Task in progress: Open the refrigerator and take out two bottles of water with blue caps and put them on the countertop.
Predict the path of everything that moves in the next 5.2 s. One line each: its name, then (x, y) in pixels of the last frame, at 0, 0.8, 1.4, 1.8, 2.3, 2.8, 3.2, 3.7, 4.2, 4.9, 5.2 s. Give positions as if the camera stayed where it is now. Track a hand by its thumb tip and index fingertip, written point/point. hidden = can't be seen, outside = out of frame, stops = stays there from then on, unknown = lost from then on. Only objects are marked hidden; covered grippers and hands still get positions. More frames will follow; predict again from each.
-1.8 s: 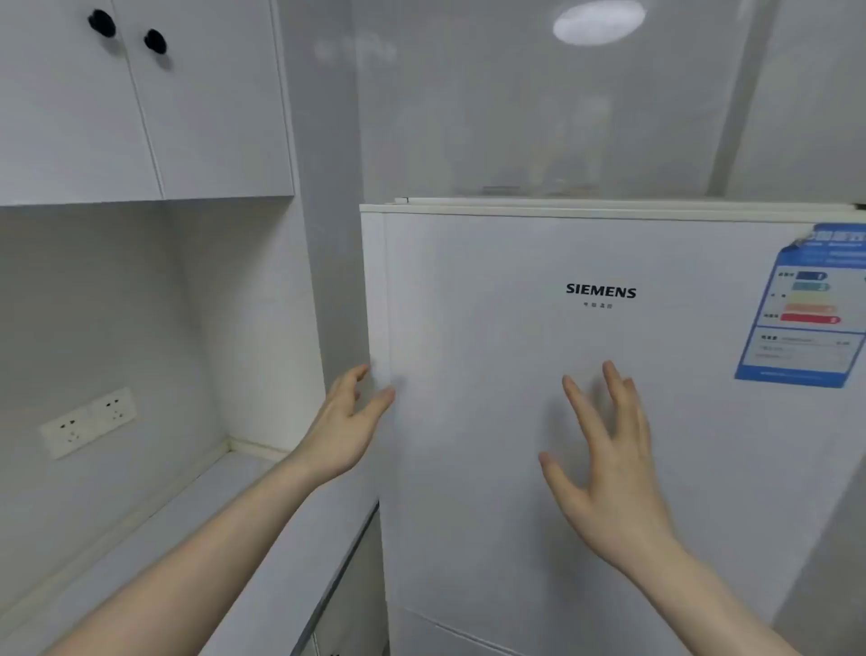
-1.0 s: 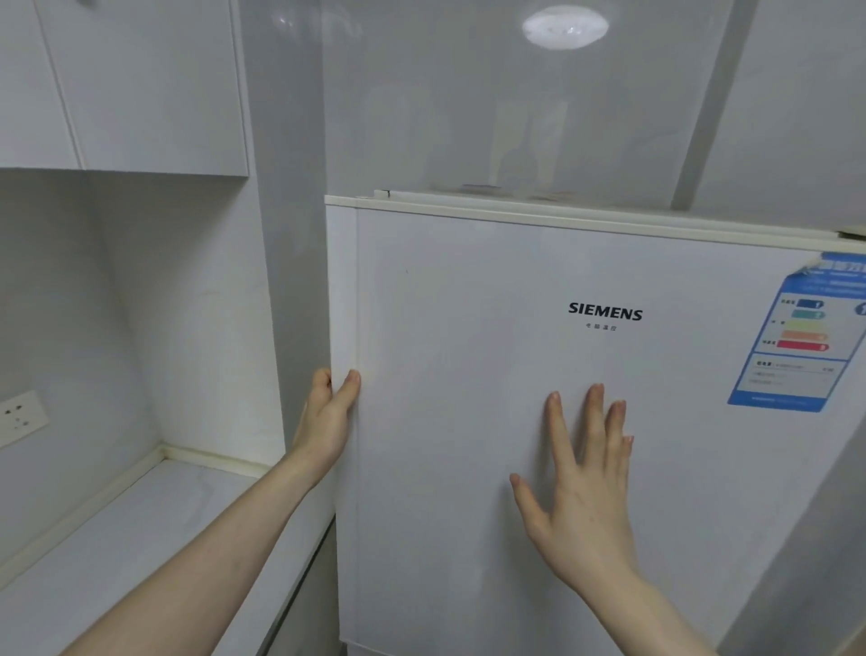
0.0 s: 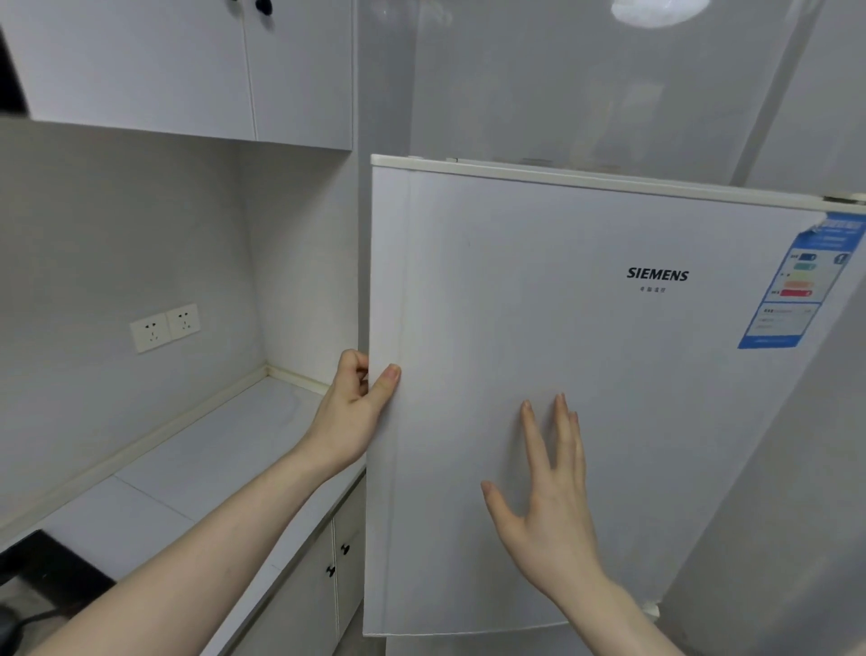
white refrigerator door: (575, 399) (555, 542) outside outside outside outside outside outside outside hidden hidden
small blue-capped water bottle: hidden (406, 563) (406, 563) (406, 563) outside (502, 612) (439, 602) (357, 602) (169, 602) hidden hidden
small blue-capped water bottle: hidden hidden outside outside outside outside outside outside (272, 558) outside hidden
left hand: (396, 365)/(380, 376) (394, 527)/(432, 528) outside outside outside (518, 556)/(544, 511) (461, 543)/(481, 504) (364, 553)/(384, 511) (147, 567)/(160, 534) unknown
right hand: (490, 481)/(533, 402) (437, 655)/(552, 564) outside outside outside outside/(702, 638) (646, 655)/(686, 655) (576, 655)/(622, 589) (282, 598)/(281, 530) unknown

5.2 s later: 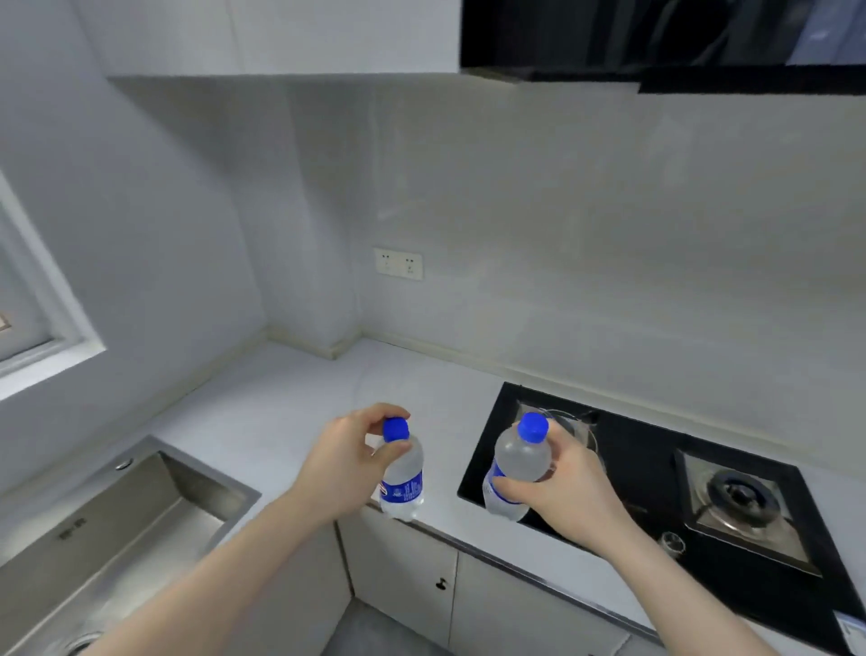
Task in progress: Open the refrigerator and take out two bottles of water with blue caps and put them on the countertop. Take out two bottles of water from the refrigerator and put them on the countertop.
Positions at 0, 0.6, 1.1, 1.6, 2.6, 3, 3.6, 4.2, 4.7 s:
small blue-capped water bottle: (399, 472) (207, 472) (198, 429) (168, 414) (147, 390) (147, 389) (148, 392) (148, 392) hidden
small blue-capped water bottle: (517, 468) (319, 422) (289, 381) (238, 373) (187, 371) (170, 373) (174, 379) (174, 379) hidden
left hand: (404, 439)/(409, 419) (205, 443)/(208, 425) (189, 410)/(188, 399) (159, 399)/(161, 390) (136, 385)/(142, 378) (133, 381)/(140, 374) (122, 394)/(136, 381) (204, 369)/(209, 357) (419, 390)/(430, 376)
right hand: (501, 486)/(514, 446) (302, 435)/(306, 399) (284, 391)/(281, 370) (238, 382)/(236, 366) (189, 379)/(185, 365) (172, 382)/(171, 371) (181, 384)/(183, 363) (256, 373)/(254, 348) (463, 413)/(473, 378)

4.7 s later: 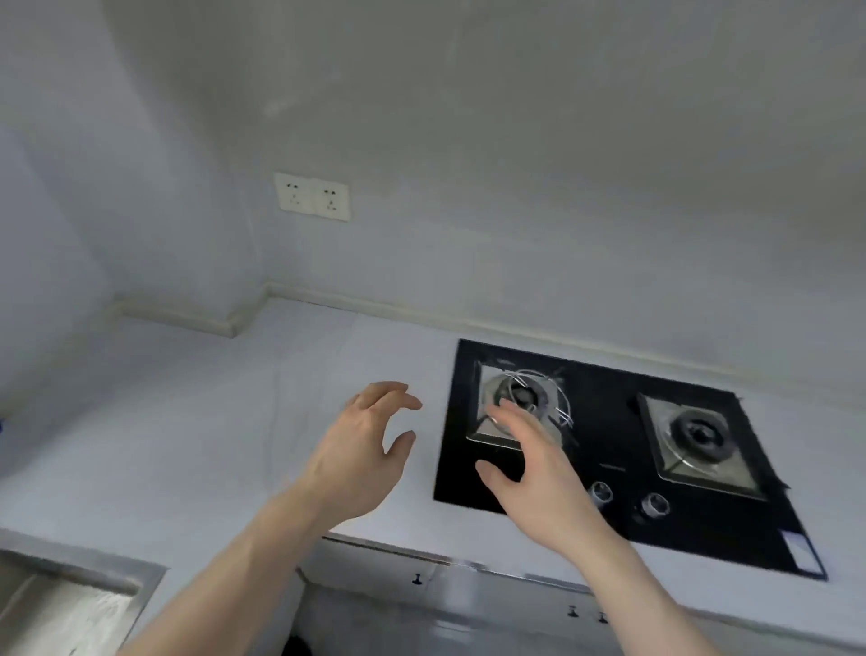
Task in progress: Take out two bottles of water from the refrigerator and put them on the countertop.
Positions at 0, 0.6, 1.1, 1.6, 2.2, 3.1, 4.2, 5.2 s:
left hand: (407, 430)/(419, 404) outside outside outside unknown
right hand: (480, 460)/(485, 401) outside outside unknown

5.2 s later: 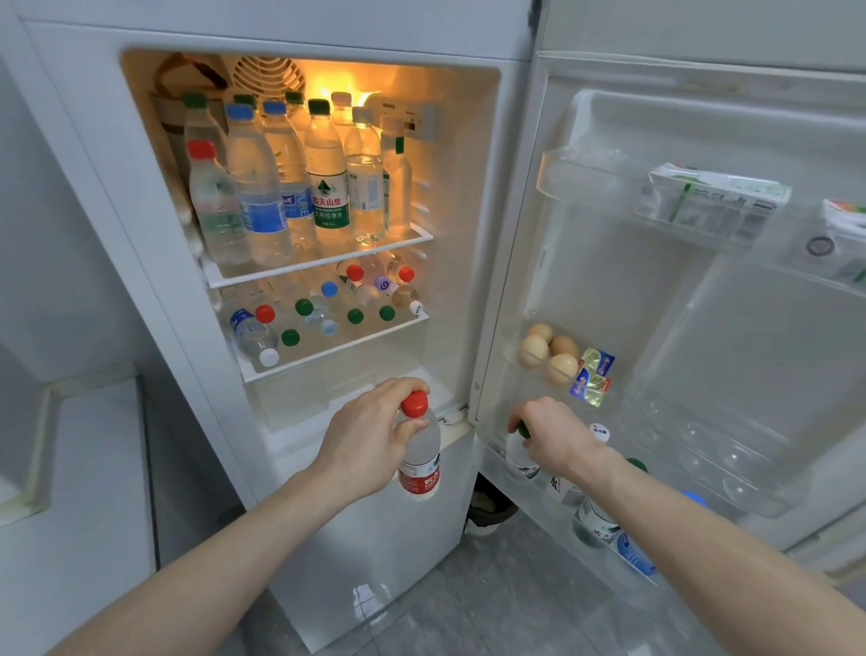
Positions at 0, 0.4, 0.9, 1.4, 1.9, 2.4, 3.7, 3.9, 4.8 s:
red-capped water bottle: (418, 448) (388, 466) (304, 553) outside hidden hidden hidden hidden hidden
green-capped water bottle: (524, 452) (483, 410) (396, 497) outside hidden hidden hidden hidden hidden
left hand: (425, 415)/(427, 392) (389, 431)/(389, 396) (292, 533)/(286, 490) outside unknown
right hand: (540, 432)/(516, 427) (499, 397)/(482, 381) (382, 470)/(372, 447) outside unknown

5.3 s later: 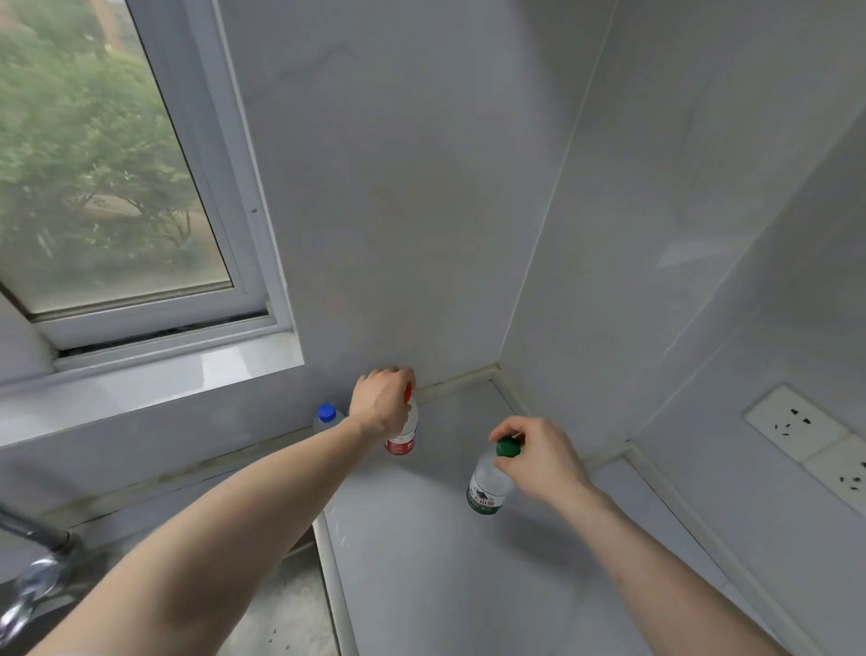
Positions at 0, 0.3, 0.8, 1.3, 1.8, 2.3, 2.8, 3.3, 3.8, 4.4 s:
red-capped water bottle: (402, 423) (398, 409) (398, 405) (398, 404) (395, 404) (395, 404) (395, 404) hidden hidden hidden
green-capped water bottle: (492, 479) (479, 441) (436, 403) (426, 395) (427, 397) (427, 397) (427, 397) hidden hidden hidden
left hand: (398, 402)/(406, 390) (392, 383)/(400, 373) (400, 373)/(405, 359) (394, 371)/(399, 367) (368, 462)/(382, 431) (420, 612)/(435, 553) outside unknown
right hand: (502, 462)/(490, 445) (489, 423)/(475, 409) (446, 383)/(434, 372) (432, 372)/(423, 355) (454, 453)/(449, 413) (533, 640)/(540, 565) outside unknown

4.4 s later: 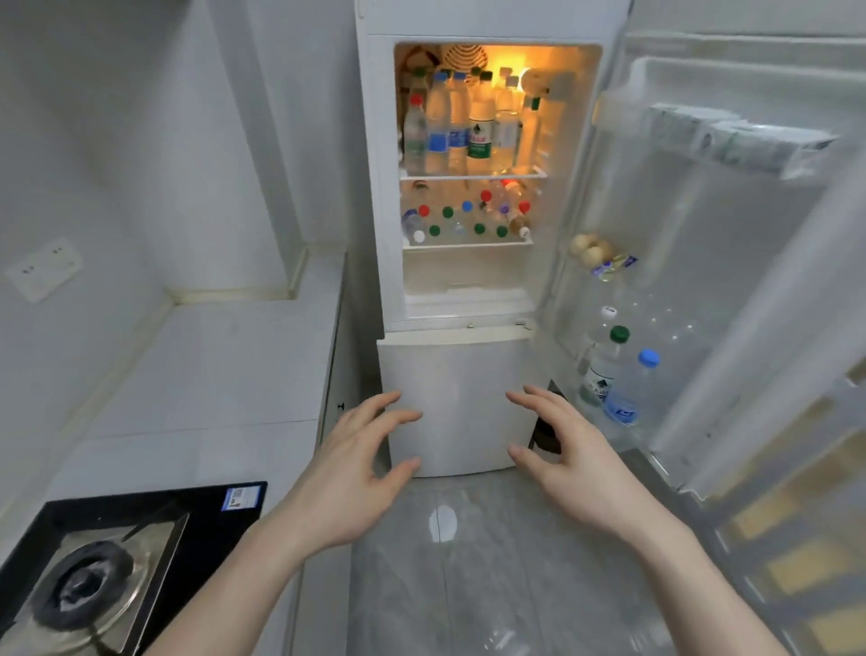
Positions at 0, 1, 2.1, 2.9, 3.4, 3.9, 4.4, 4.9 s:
white-capped water bottle: (599, 335) (599, 335) (583, 325) (545, 282) (513, 278) (476, 279) (445, 316) (379, 439)
green-capped water bottle: (604, 368) (604, 368) (604, 368) (598, 360) (579, 322) (530, 289) (502, 312) (426, 398)
left hand: (416, 455)/(422, 410) (570, 333)/(574, 309) (586, 311)/(588, 302) (547, 268)/(555, 256) (515, 263)/(522, 251) (474, 266)/(481, 252) (440, 303)/(444, 285) (366, 422)/(361, 398)
right hand: (512, 443)/(507, 389) (604, 363)/(606, 328) (611, 343)/(627, 317) (622, 341)/(601, 335) (581, 302)/(572, 294) (541, 270)/(534, 259) (503, 287)/(496, 280) (426, 375)/(415, 377)

